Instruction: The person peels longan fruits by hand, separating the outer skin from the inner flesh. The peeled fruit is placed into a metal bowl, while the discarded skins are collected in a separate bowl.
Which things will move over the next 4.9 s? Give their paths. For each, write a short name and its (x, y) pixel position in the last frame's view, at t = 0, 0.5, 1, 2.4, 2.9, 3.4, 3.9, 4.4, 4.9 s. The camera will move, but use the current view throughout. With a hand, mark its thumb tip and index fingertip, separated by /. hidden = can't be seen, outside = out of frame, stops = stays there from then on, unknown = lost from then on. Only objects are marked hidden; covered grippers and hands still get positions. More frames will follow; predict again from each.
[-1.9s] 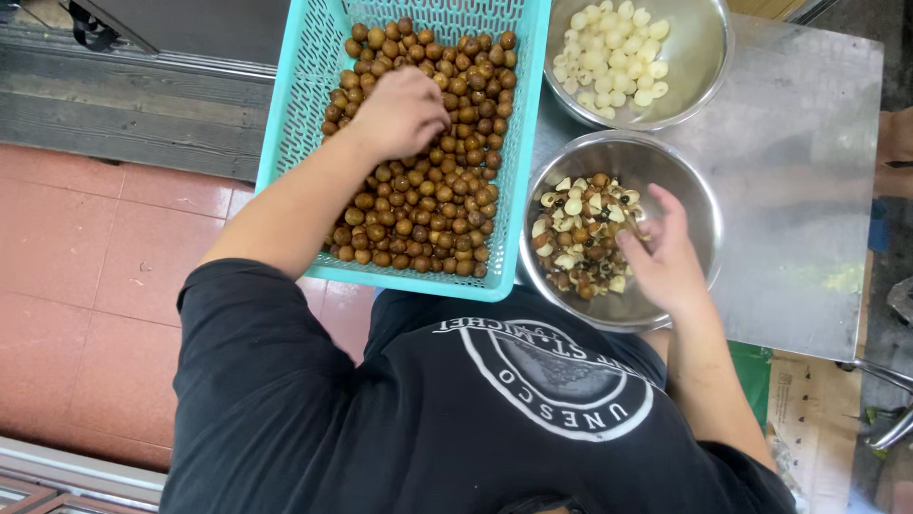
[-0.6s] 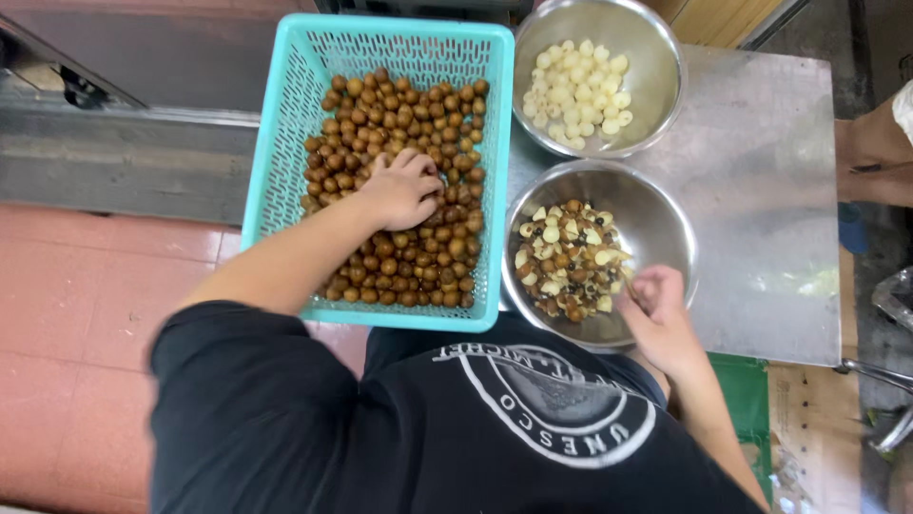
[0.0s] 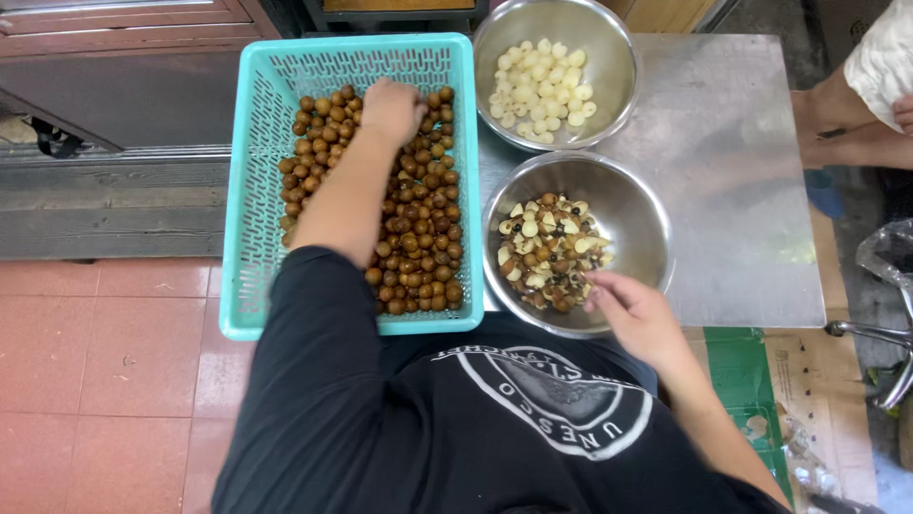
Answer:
thin wooden-handled pitting tool: (599, 293) (543, 222) (605, 238) (581, 225) (577, 222) (620, 260) (630, 245) (610, 253) (565, 228)
longan fruit: hidden (490, 182) (516, 205) (550, 197) (546, 202) (537, 218) (544, 220) (532, 221) (531, 221)
left hand: (421, 111)/(415, 109) (472, 181)/(489, 161) (506, 203)/(524, 189) (541, 205)/(553, 180) (545, 213)/(550, 187) (528, 198)/(542, 219) (542, 214)/(546, 206) (534, 210)/(523, 234) (528, 199)/(537, 236)
right hand: (598, 294)/(586, 279) (537, 231)/(524, 194) (548, 232)/(523, 192) (573, 223)/(568, 213) (567, 220)/(563, 213) (560, 236)/(567, 234) (567, 224)/(574, 222) (554, 238)/(552, 235) (559, 222)/(550, 237)

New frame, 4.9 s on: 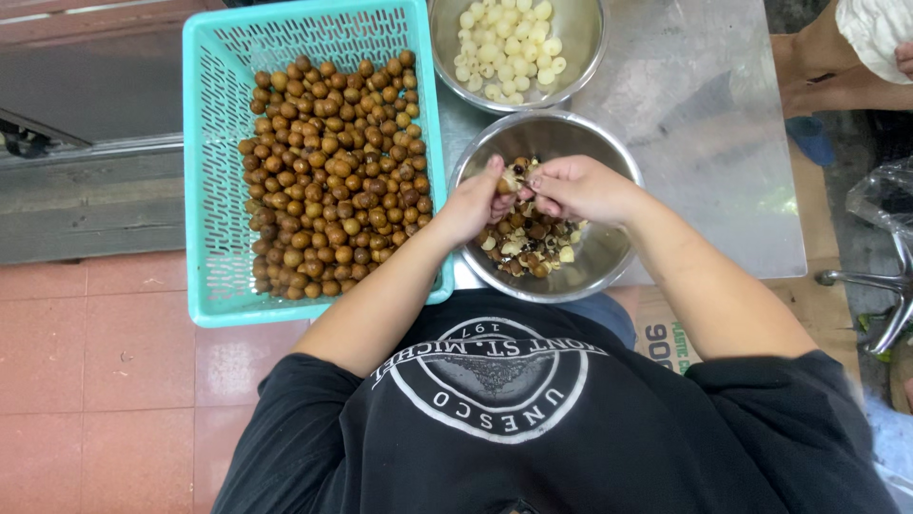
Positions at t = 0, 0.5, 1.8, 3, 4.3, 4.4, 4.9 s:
thin wooden-handled pitting tool: (539, 186) (583, 181) (550, 169) (604, 178) (575, 76) (572, 114) (588, 188)
longan fruit: (505, 183) (516, 173) (514, 154) (524, 212) hidden hidden hidden
left hand: (500, 159)/(514, 197) (514, 185)/(523, 155) (507, 172)/(506, 146) (507, 204)/(513, 200) (411, 129)/(417, 121) (363, 105)/(379, 94) (373, 133)/(381, 120)
right hand: (533, 180)/(525, 197) (527, 178)/(524, 164) (555, 177)/(542, 153) (550, 203)/(515, 195) (578, 79)/(579, 42) (584, 124)/(580, 93) (590, 200)/(578, 170)

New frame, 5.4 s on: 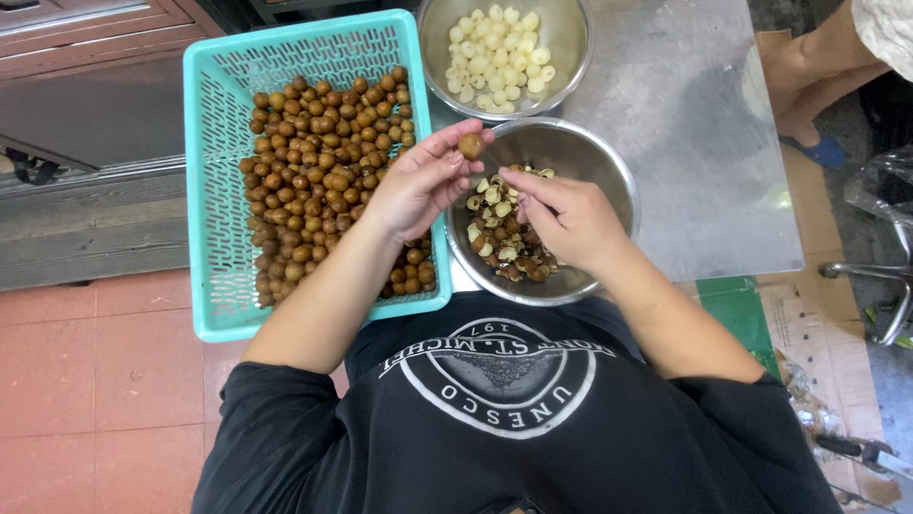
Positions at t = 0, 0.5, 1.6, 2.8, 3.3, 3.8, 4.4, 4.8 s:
thin wooden-handled pitting tool: (522, 191) (599, 196) (546, 184) (598, 211) (609, 199) (605, 203) (571, 199) (587, 189)
longan fruit: (471, 146) (506, 157) (511, 159) (514, 180) (519, 175) (516, 183) (522, 183) (525, 176)
left hand: (459, 159)/(475, 125) (495, 162)/(508, 140) (503, 171)/(510, 144) (506, 171)/(516, 173) (514, 185)/(517, 170) (508, 172)/(504, 204) (514, 181)/(520, 181) (521, 190)/(531, 162)
right hand: (524, 201)/(501, 171) (537, 187)/(514, 145) (546, 190)/(537, 179) (532, 195)/(543, 190) (542, 188)/(553, 186) (539, 200)/(539, 190) (556, 216)/(554, 211) (535, 183)/(532, 170)

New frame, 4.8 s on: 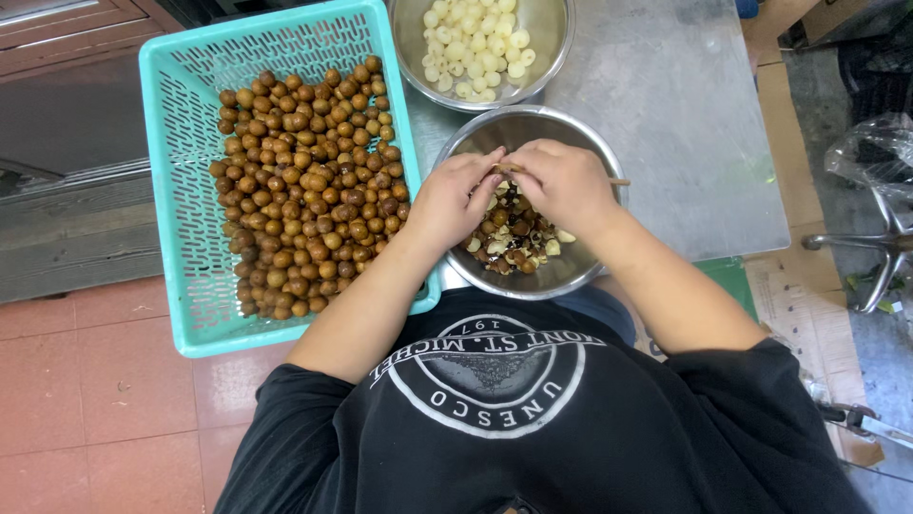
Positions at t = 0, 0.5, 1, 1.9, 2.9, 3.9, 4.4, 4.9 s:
thin wooden-handled pitting tool: (565, 176) (532, 144) (513, 170) hidden (555, 191) (537, 164) (530, 154) (520, 183)
longan fruit: (502, 166) (491, 147) (496, 159) hidden hidden hidden hidden hidden
longan fruit: hidden hidden hidden hidden (464, 147) (489, 182) (500, 210) (486, 164)
left hand: (499, 180)/(507, 151) (484, 156)/(490, 137) (494, 173)/(493, 148) (353, 139)/(361, 128) (445, 140)/(467, 125) (474, 176)/(492, 168) (489, 193)/(509, 174) (474, 170)/(487, 142)
right hand: (512, 173)/(508, 159) (516, 153)/(512, 153) (518, 180)/(497, 140) (537, 188)/(524, 178) (504, 186)/(478, 138) (529, 154)/(515, 134) (529, 161)/(511, 135) (527, 191)/(519, 178)

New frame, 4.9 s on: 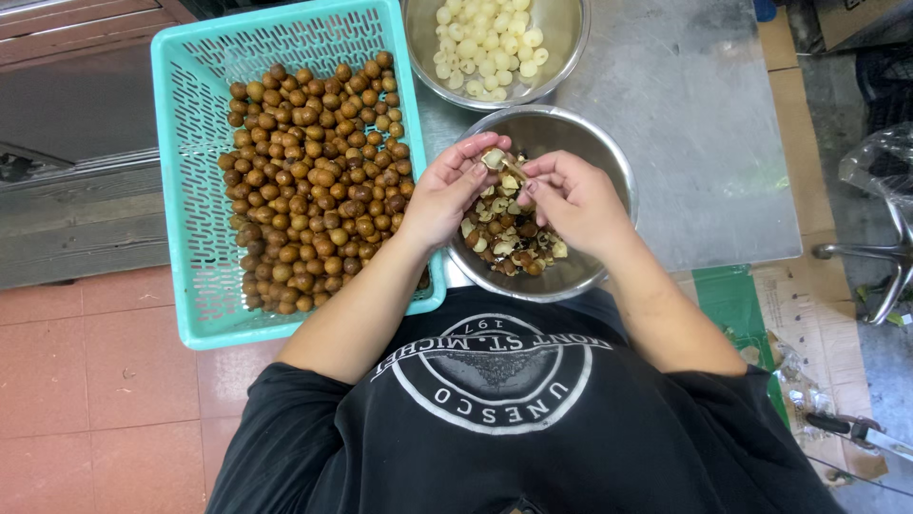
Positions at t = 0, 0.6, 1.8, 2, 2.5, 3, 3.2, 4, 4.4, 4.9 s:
thin wooden-handled pitting tool: (528, 180) (528, 183) (574, 206) (577, 204) (530, 196) (545, 171) (543, 167) (582, 194) (549, 169) (561, 120)
longan fruit: (494, 160) (496, 169) (493, 187) (498, 185) (499, 187) (510, 175) (509, 177) (503, 156) (524, 154) hidden
left hand: (482, 166)/(495, 138) (491, 175)/(501, 151) (485, 158)/(493, 192) (489, 161)/(485, 204) (490, 158)/(505, 206) (505, 189)/(514, 161) (504, 192)/(514, 165) (487, 173)/(492, 150) (500, 184)/(487, 168) (375, 147)/(383, 123)
right hand: (534, 188)/(526, 175) (523, 182)/(517, 173) (511, 201)/(518, 195) (514, 198)/(518, 195) (523, 190)/(516, 208) (530, 183)/(529, 170) (526, 173)/(522, 166) (537, 187)/(527, 146) (536, 168)/(526, 128) (555, 122)/(560, 63)

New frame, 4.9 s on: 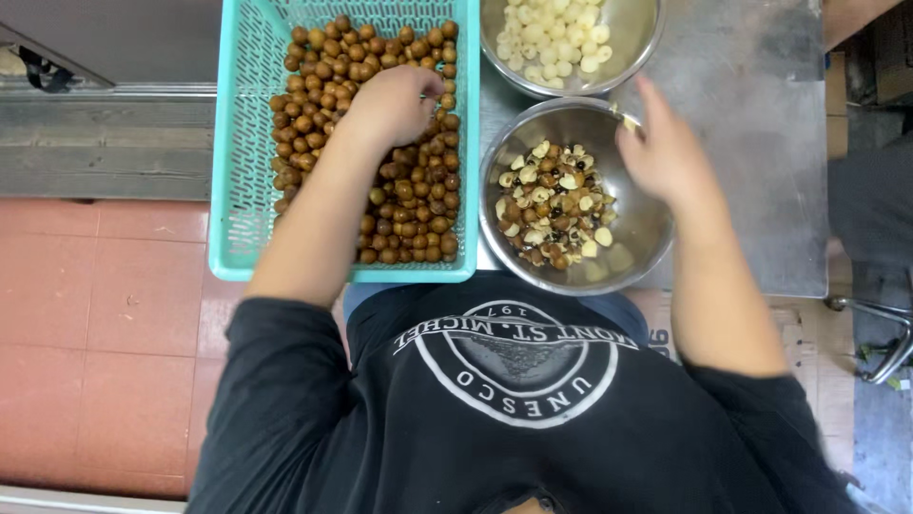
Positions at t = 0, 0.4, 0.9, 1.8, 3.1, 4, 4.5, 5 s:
thin wooden-handled pitting tool: (628, 124) (656, 205) (612, 222) (591, 234) (575, 181) (612, 200) hidden hidden
longan fruit: hidden hidden hidden hidden (532, 145) (540, 161) (555, 182) (545, 178)
left hand: (435, 118)/(446, 96) (401, 127)/(399, 75) (433, 144)/(432, 133) (442, 148)/(432, 125) (521, 151)/(538, 124) (536, 167)/(550, 147) (546, 192)/(567, 166) (541, 183)/(550, 148)
right hand: (620, 126)/(640, 66) (645, 219)/(663, 168) (603, 231)/(604, 189) (578, 245)/(579, 202) (572, 192)/(564, 150) (563, 173)/(552, 146) (602, 185)/(602, 150) (571, 191)/(553, 163)

